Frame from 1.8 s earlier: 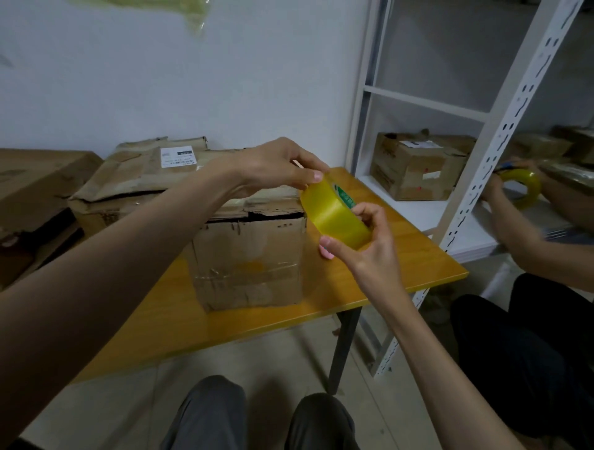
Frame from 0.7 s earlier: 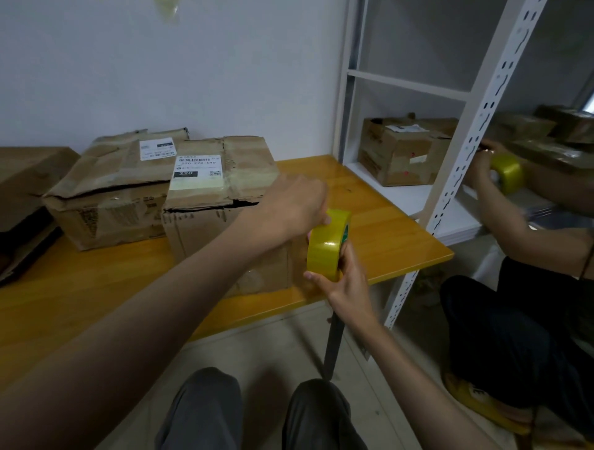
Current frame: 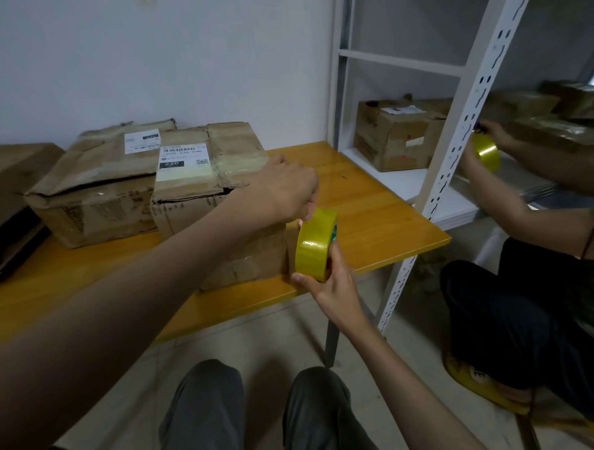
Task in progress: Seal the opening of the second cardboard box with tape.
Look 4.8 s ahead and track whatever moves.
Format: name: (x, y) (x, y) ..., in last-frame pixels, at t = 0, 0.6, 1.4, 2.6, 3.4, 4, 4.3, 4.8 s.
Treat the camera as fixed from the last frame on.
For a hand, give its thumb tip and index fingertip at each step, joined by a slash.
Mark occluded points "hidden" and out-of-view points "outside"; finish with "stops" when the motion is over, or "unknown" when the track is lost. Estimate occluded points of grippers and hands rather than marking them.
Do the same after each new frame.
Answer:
left hand: (305, 207)/(307, 210) (308, 197)/(308, 200) (321, 223)/(314, 213) (327, 200)/(327, 196) (321, 229)/(324, 200) (320, 233)/(326, 196) (320, 237)/(325, 196) (320, 236)/(322, 199)
right hand: (291, 268)/(312, 239) (293, 268)/(313, 234) (290, 258)/(323, 223) (297, 254)/(318, 216) (298, 256)/(312, 223) (346, 215)/(329, 199) (343, 203)/(327, 199) (335, 196)/(326, 187)

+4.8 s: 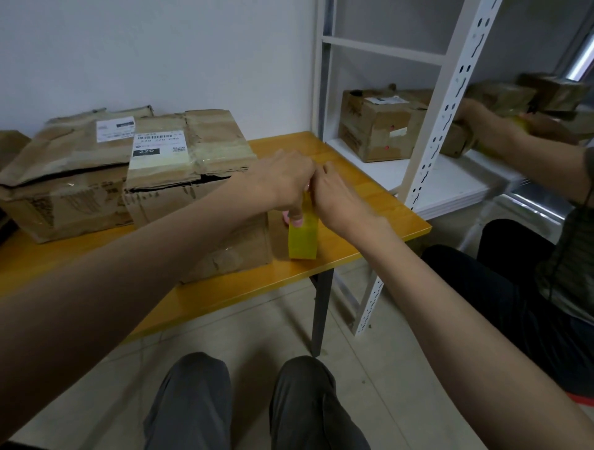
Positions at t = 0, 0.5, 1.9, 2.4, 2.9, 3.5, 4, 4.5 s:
left hand: (302, 226)/(304, 189) (305, 224)/(305, 186) (303, 228)/(302, 188) (306, 227)/(302, 187) (306, 227)/(303, 187) (312, 218)/(305, 184) (313, 219)/(304, 183) (324, 199)/(310, 188)
right hand: (318, 186)/(309, 177) (317, 189)/(306, 178) (313, 189)/(305, 174) (320, 187)/(319, 189) (321, 188)/(307, 188) (315, 181)/(320, 180) (324, 185)/(327, 179) (318, 183)/(315, 175)

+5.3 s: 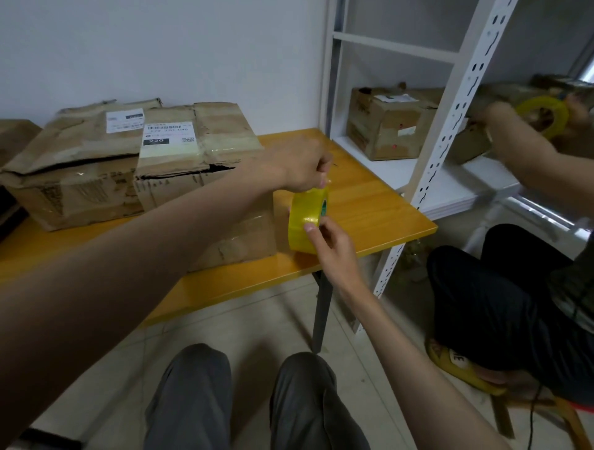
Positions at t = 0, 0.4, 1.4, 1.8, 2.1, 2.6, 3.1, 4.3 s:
yellow packing tape roll: (307, 221) (314, 217) (319, 171) (296, 100) (251, 60) (241, 57) (255, 80) (270, 129)
left hand: (322, 181)/(318, 179) (317, 167)/(318, 166) (283, 86)/(281, 90) (217, 11)/(219, 17) outside (113, 36)/(112, 18) (124, 79)/(123, 69) (135, 125)/(136, 122)
right hand: (306, 223)/(304, 230) (318, 215)/(313, 226) (318, 121)/(330, 163) (293, 115)/(320, 70) (285, 74)/(275, 25) (277, 54)/(253, 13) (286, 75)/(269, 48) (285, 122)/(261, 104)

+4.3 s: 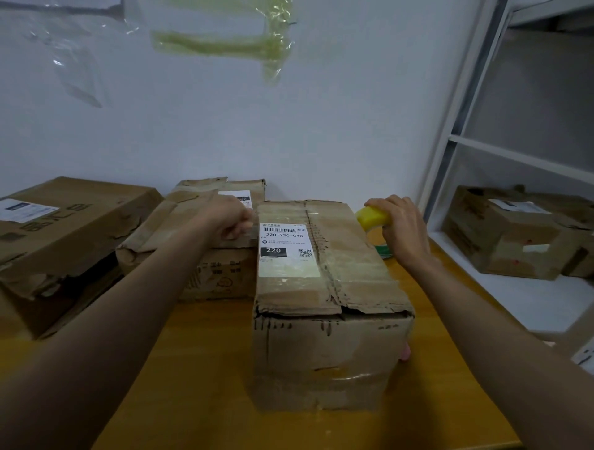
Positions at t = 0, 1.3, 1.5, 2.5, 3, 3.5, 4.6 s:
yellow packing tape roll: (377, 232) (383, 256) (371, 284) outside outside outside outside
cardboard box with white 220 shipping label: (327, 306) (282, 326) (241, 373) (130, 432) outside outside outside
left hand: (245, 215)/(248, 215) (324, 215)/(285, 216) (310, 225)/(277, 221) (299, 320)/(281, 258) (297, 350)/(282, 254) (299, 347)/(283, 255) outside/(223, 368)
right hand: (396, 228)/(371, 206) (405, 248)/(383, 227) (392, 276)/(375, 247) (266, 449)/(260, 417) outside (245, 443)/outside outside

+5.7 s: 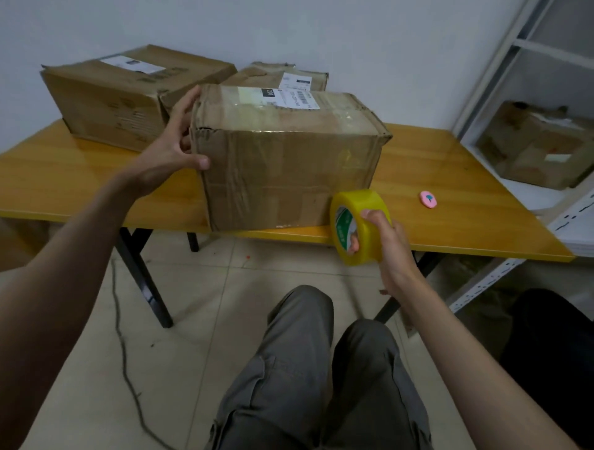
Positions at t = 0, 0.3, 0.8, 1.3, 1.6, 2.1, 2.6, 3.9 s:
yellow packing tape roll: (359, 227) (360, 225) (370, 250) (359, 290) (360, 293) (363, 291) (361, 295) (359, 284)
cardboard box with white 220 shipping label: (286, 158) (295, 157) (305, 160) (312, 177) (321, 184) stops
left hand: (218, 160)/(205, 91) (232, 152)/(218, 111) (237, 138)/(224, 113) (237, 137)/(229, 119) (301, 141)/(292, 72) (416, 176)/(385, 124) (416, 174)/(387, 130) (427, 171)/(365, 151)
right hand: (362, 212)/(353, 228) (367, 206)/(351, 218) (369, 222)/(361, 235) (363, 264)/(351, 275) (360, 268)/(355, 276) (356, 280)/(353, 281) (358, 268)/(349, 280) (363, 258)/(359, 272)

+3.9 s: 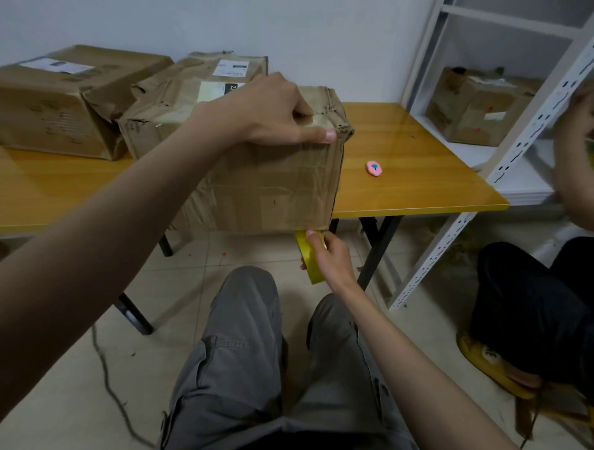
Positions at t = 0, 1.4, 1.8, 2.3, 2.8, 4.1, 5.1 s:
yellow packing tape roll: (310, 256) (366, 169) (367, 172) (344, 218) (336, 240) (327, 251) (329, 248)
cardboard box with white 220 shipping label: (241, 158) (289, 138) (285, 141) (286, 141) (285, 145) stops
left hand: (336, 131)/(289, 123) (352, 136)/(362, 97) (329, 147)/(354, 97) (328, 149)/(353, 100) (328, 152)/(363, 114) (355, 162)/(365, 117) (344, 180)/(360, 123)
right hand: (310, 230)/(310, 245) (374, 136)/(349, 157) (363, 145)/(355, 156) (351, 182)/(334, 201) (339, 211)/(324, 226) (331, 222)/(319, 238) (337, 216)/(337, 216)

